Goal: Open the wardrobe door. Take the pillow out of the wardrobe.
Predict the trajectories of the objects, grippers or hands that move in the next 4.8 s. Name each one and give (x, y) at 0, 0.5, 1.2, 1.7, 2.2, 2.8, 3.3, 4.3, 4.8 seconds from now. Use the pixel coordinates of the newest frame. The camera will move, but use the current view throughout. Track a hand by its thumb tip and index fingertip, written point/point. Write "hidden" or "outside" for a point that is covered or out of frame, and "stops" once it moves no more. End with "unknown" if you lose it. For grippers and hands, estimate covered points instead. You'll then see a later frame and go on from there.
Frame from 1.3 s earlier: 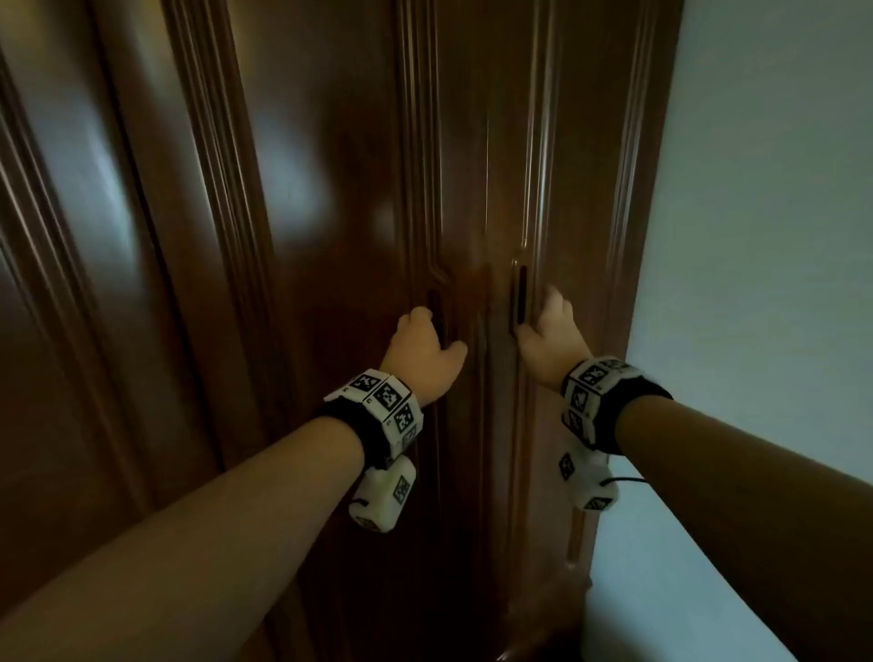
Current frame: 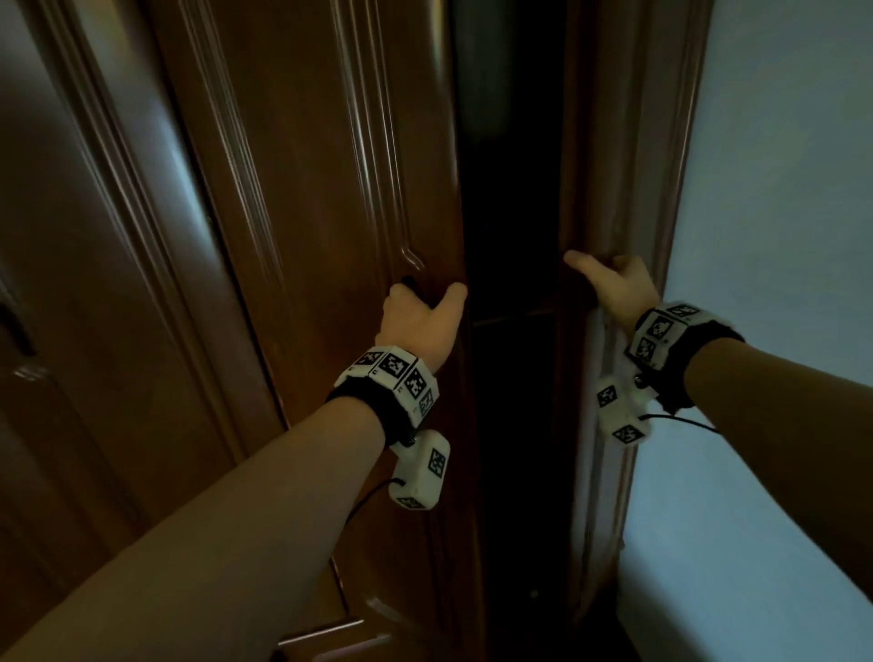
left wooden wardrobe door: (351, 287) (251, 311) (160, 290) (154, 251) (154, 251) (154, 251) (154, 251) (154, 251) hidden
right wooden wardrobe door: (614, 280) (714, 286) (729, 257) (745, 215) stops
blue plaid pillow: hidden (423, 215) (423, 215) (423, 215) (423, 215) (433, 207) (429, 204) (479, 207) (791, 546)
left hand: (466, 277)/(423, 294) (290, 366)/(227, 371) (318, 392)/(174, 350) (366, 371)/(307, 357) (424, 309)/(389, 296) (413, 256)/(379, 237) (413, 244)/(380, 226) (454, 190)/(456, 182) (715, 390)/(711, 398)
right hand: (566, 246)/(601, 260) (753, 299)/(783, 291) (767, 297)/(777, 304) (627, 300)/(675, 282) (491, 267)/(509, 254) (447, 259)/(444, 195) (454, 226)/(449, 218) (539, 185)/(531, 178) (858, 473)/(855, 457)

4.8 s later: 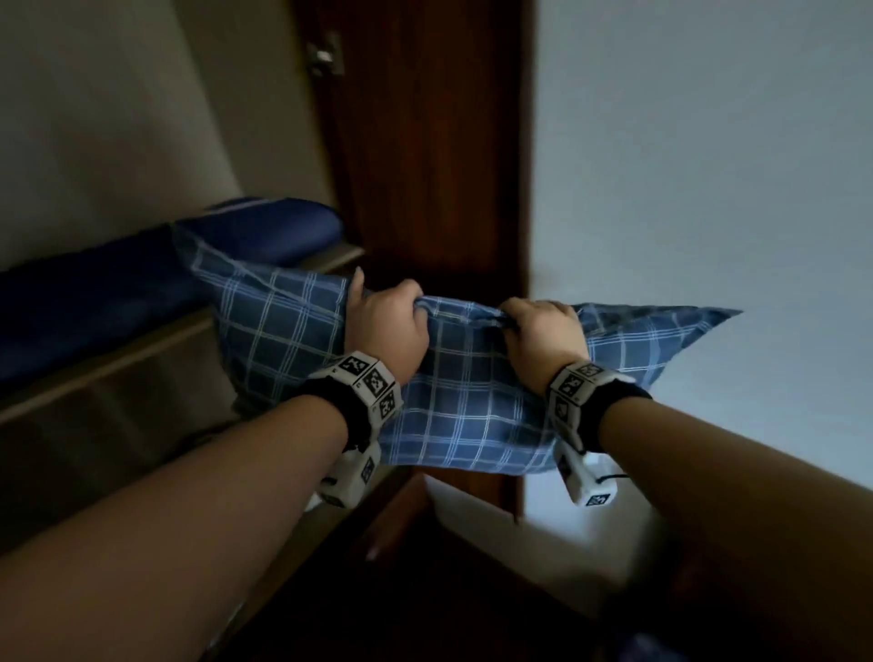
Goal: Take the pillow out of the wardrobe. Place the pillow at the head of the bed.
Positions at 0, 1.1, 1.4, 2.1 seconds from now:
blue plaid pillow: (461, 375) hidden hidden outside
left hand: (413, 303)/(414, 311) outside outside outside

